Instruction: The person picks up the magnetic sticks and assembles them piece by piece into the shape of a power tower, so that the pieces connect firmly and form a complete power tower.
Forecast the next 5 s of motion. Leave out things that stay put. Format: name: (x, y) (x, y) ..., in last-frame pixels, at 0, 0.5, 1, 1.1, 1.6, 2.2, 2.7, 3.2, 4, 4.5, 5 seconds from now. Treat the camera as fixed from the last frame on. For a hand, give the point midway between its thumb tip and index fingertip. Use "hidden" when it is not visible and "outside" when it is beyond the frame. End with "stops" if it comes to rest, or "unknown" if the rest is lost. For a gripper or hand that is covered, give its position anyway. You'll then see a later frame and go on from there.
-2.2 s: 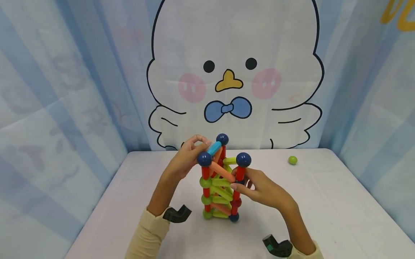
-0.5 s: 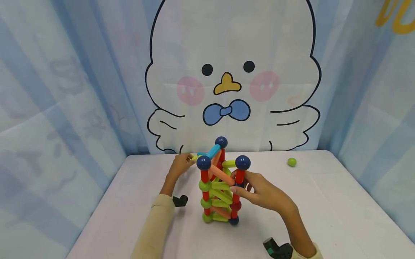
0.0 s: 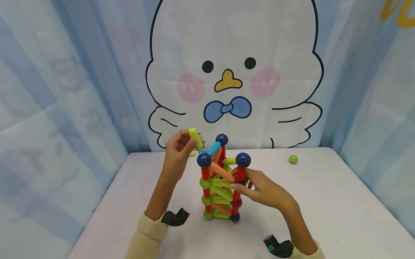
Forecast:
magnetic stick tower: (222, 184) (222, 184) (222, 184) (222, 184) (221, 184) (234, 181) stops
lime green magnetic stick: (196, 138) (219, 152) (225, 160) (224, 160) (223, 160) (244, 154) (249, 149) stops
lime green magnetic stick: (192, 153) (192, 153) (192, 153) (192, 153) (192, 153) (192, 153) (191, 153) (194, 149) (231, 127) (239, 140) (239, 141)
left hand: (200, 137) (220, 154) (228, 161) (228, 162) (195, 142) (192, 160) (194, 156) (198, 148) (233, 129) (240, 138) (224, 126)
right hand: (233, 181) (241, 172) (242, 162) (241, 162) (232, 178) (250, 167) (252, 160) (252, 159) (254, 155) (258, 149) (253, 156)

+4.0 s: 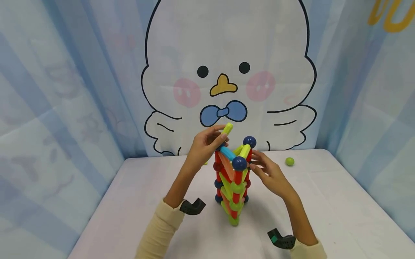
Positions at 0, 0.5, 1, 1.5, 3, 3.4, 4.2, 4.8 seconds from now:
lime green magnetic stick: (226, 131) (234, 143) stops
lime green magnetic stick: (202, 162) (202, 162) (202, 162) (202, 162) (217, 131) stops
lime green magnetic stick: (202, 159) (202, 159) (202, 159) (202, 159) (202, 159) (202, 159) (202, 159) (202, 167)
left hand: (228, 132) (236, 142) (220, 130) (203, 156) (218, 132) (212, 129) (202, 161) (204, 169)
right hand: (250, 158) (253, 152) (248, 159) (246, 165) stops

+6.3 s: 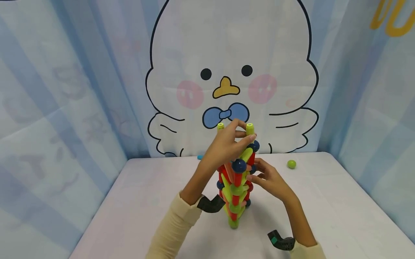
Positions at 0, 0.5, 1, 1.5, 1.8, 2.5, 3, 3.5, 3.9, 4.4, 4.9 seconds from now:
blue magnetic stick: (202, 157) (202, 157) (202, 157) (202, 157) (204, 156) (204, 158) (206, 142) (239, 149) stops
left hand: (252, 134) (256, 132) (205, 113) (203, 156) (205, 161) (206, 161) (209, 143) (241, 152) (242, 159) (222, 146) (221, 143)
right hand: (247, 169) (247, 169) (248, 169) (247, 169) (247, 169) (248, 169) (248, 169) (247, 169) (253, 168) (290, 159) (285, 165)

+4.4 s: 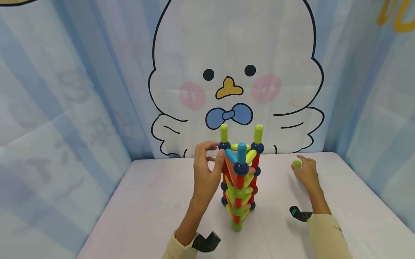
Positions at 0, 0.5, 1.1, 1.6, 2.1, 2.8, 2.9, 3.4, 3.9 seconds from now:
lime green magnetic stick: (258, 134) (258, 134) (258, 134) (258, 134) (250, 136) (246, 138) stops
green magnetic ball: (297, 165) (293, 167) (269, 115) (258, 118) (247, 121) (237, 128) stops
left hand: (225, 148) (224, 145) (224, 148) (223, 146) (229, 135) (231, 136) (231, 137) (229, 140) (226, 143)
right hand: (295, 160) (290, 166) (270, 117) (260, 122) (251, 132) (247, 147) (243, 152) (238, 153) (245, 150)

